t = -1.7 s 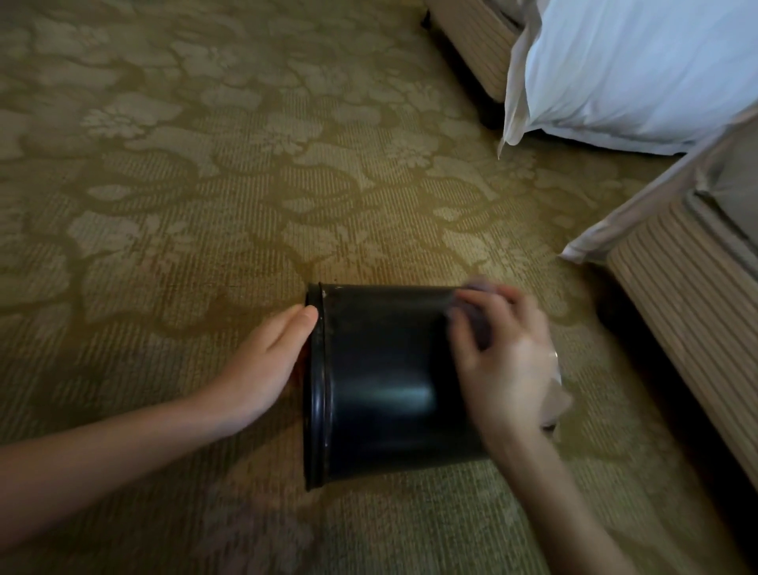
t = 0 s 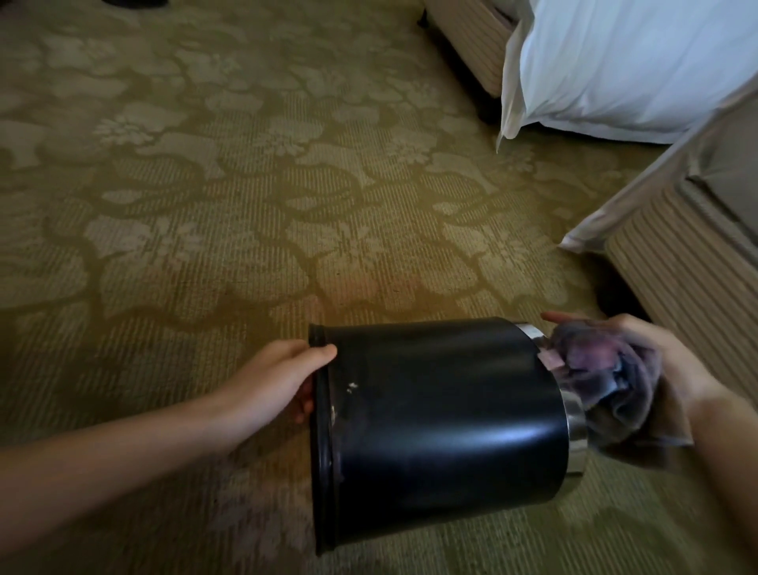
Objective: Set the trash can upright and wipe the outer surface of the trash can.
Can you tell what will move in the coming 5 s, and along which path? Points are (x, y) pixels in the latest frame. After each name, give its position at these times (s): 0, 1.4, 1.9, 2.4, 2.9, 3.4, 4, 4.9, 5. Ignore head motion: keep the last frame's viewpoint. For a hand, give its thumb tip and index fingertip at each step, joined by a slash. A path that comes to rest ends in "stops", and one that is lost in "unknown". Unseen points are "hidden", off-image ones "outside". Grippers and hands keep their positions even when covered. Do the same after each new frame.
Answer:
black trash can with silver rim: (445, 424) (391, 349) (391, 350) (391, 350) (386, 351) (384, 358) (383, 366) (442, 285) (424, 303)
grey-purple cleaning cloth: (616, 389) (435, 299) (353, 301) (550, 454) (641, 402) stops
left hand: (340, 344)/(336, 380) (289, 315)/(304, 328) (290, 311)/(300, 330) (289, 307)/(304, 317) (289, 308)/(305, 314) (299, 296)/(316, 333) (298, 263)/(310, 291) (326, 313)/(354, 395) (324, 321)/(350, 401)
right hand: (584, 324)/(568, 331) (429, 299)/(433, 286) (342, 304)/(342, 280) (524, 402)/(531, 389) (497, 298)/(466, 309) (485, 303)/(464, 319) (491, 321)/(469, 327) (425, 325)/(451, 336) (407, 346)/(435, 355)

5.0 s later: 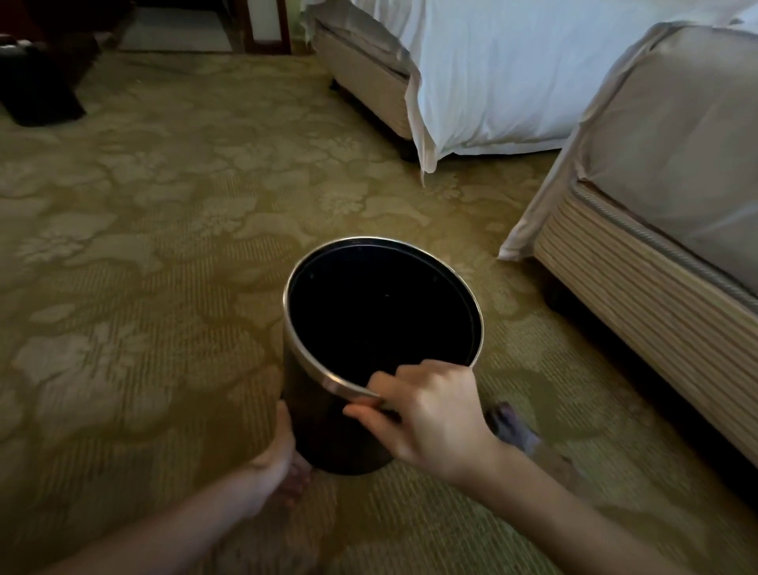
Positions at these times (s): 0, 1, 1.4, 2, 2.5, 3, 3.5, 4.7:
black trash can with silver rim: (370, 353) (335, 356) (338, 357) (333, 363) stops
grey-purple cleaning cloth: (523, 439) (523, 439) (523, 439) (523, 439) (532, 463) (539, 465) (513, 470) (612, 518)
left hand: (274, 397)/(322, 472) (260, 321)/(273, 315) (270, 305)/(282, 300) (264, 314)/(245, 299) (411, 393)/(399, 395) stops
right hand: (350, 407)/(382, 408) (419, 328)/(412, 327) (398, 354)/(423, 328) (455, 404)/(480, 369) (531, 464)/(544, 451) (573, 426)/(556, 419) (562, 412)/(559, 419) (563, 339)/(569, 341)

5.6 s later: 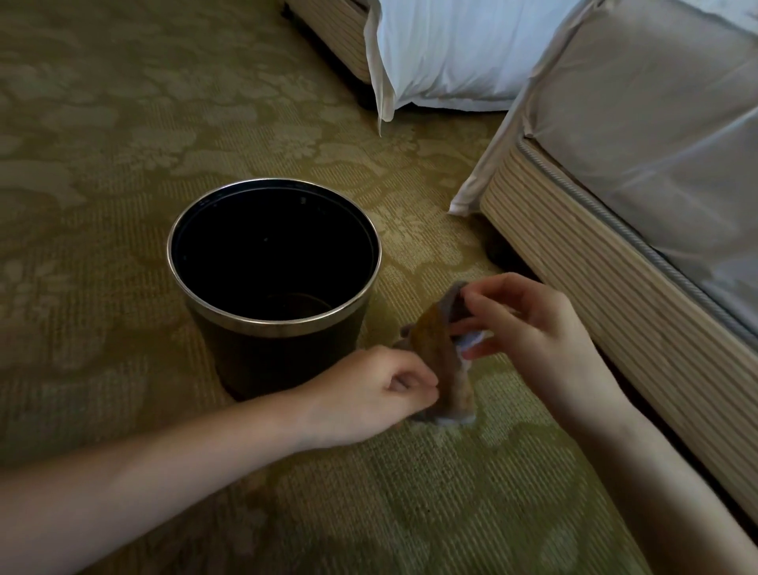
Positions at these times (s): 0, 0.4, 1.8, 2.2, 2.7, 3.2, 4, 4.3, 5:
black trash can with silver rim: (277, 290) (277, 290) (277, 290) (287, 286) (207, 278) (152, 283) (158, 275) (161, 281) (212, 292)
grey-purple cleaning cloth: (439, 358) (457, 419) (432, 423) (400, 347) (322, 271) (191, 239) (304, 278) (233, 212) (365, 334)
left hand: (442, 388)/(448, 380) (347, 418)/(362, 423) (365, 363)/(367, 361) (364, 291)/(335, 305) (147, 246)/(147, 289) (1, 255)/(40, 295) (97, 255)/(115, 296) (150, 303)/(155, 338) (221, 334)/(212, 357)
right hand: (470, 298)/(461, 299) (506, 397)/(499, 394) (432, 432)/(437, 425) (411, 330)/(397, 324) (312, 279)/(323, 275) (222, 276)/(222, 243) (315, 291)/(314, 272) (249, 221)/(242, 213) (372, 318)/(359, 321)

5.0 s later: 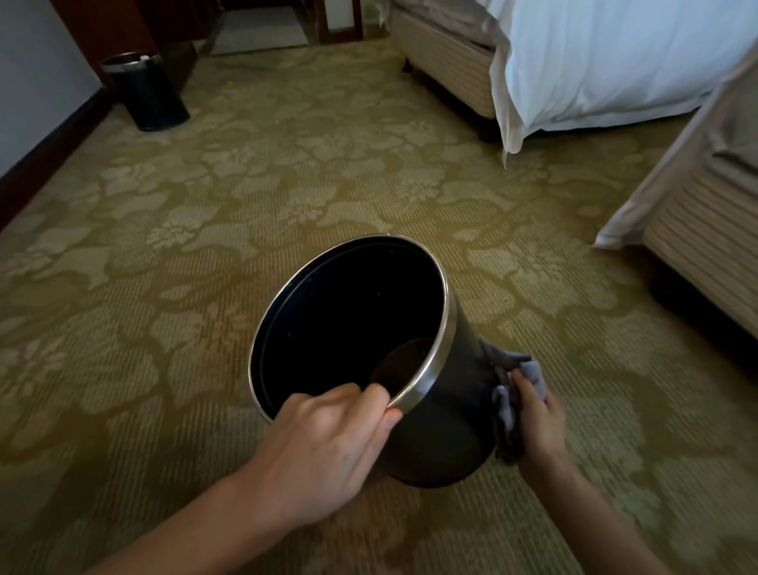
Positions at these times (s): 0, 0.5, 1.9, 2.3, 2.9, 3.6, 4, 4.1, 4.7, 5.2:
black trash can with silver rim: (379, 358) (350, 389) (320, 407) (333, 416) (329, 430) (314, 435) (332, 390) (334, 377) (411, 372) (429, 374)
grey-purple cleaning cloth: (514, 397) (498, 418) (156, 412) (10, 473) outside (383, 368) (461, 388) (468, 411) (512, 474) (532, 460)
left hand: (393, 407)/(380, 425) (279, 311)/(300, 351) (238, 490)/(274, 475) (297, 508)/(306, 507) (309, 514)/(316, 518) (274, 500)/(281, 497) (269, 362)/(268, 378) (308, 324)/(286, 350) (532, 334)/(501, 339) (468, 459)/(441, 410)
right hand: (517, 376)/(501, 378) (490, 385)/(479, 387) (298, 387)/(300, 368) (253, 442)/(261, 411) (255, 478)/(262, 442) (437, 293)/(423, 306) (499, 312)/(473, 336) (497, 333)/(478, 346) (512, 419)/(496, 418) (569, 422)/(541, 422)

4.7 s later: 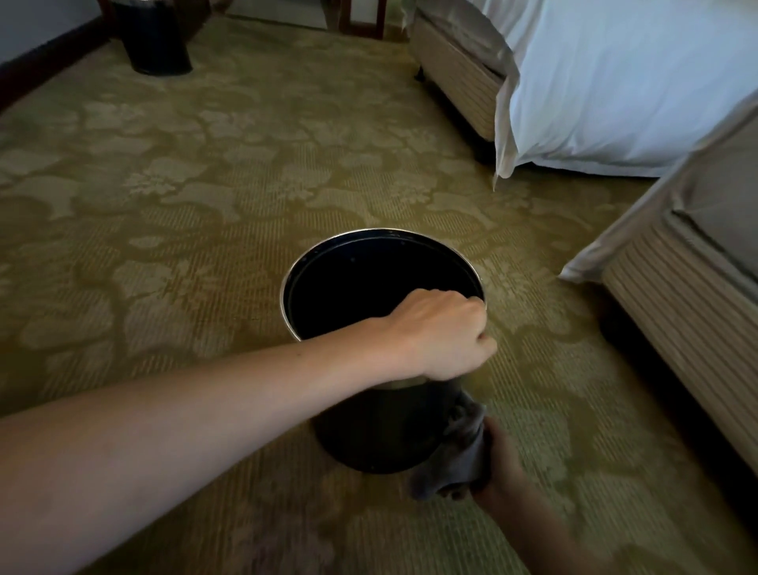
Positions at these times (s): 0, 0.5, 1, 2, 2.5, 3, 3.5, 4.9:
black trash can with silver rim: (381, 346) (400, 348) (376, 329) (346, 295) (332, 287) (251, 258) (223, 292) (215, 282)
grey-purple cleaning cloth: (456, 453) (475, 447) (553, 451) (548, 457) (537, 448) (473, 409) (432, 348) (349, 358)
left hand: (496, 330)/(468, 331) (422, 427)/(404, 384) (374, 366)/(348, 362) (362, 335)/(347, 323) (344, 323)/(325, 317) (286, 240)/(247, 245) (292, 308)/(267, 304) (292, 303)/(281, 294)
right hand: (461, 415)/(446, 413) (511, 425)/(486, 423) (582, 421)/(573, 433) (398, 402)/(439, 349) (534, 461)/(545, 437) (478, 405)/(481, 394) (451, 340)/(447, 341) (385, 398)/(383, 347)

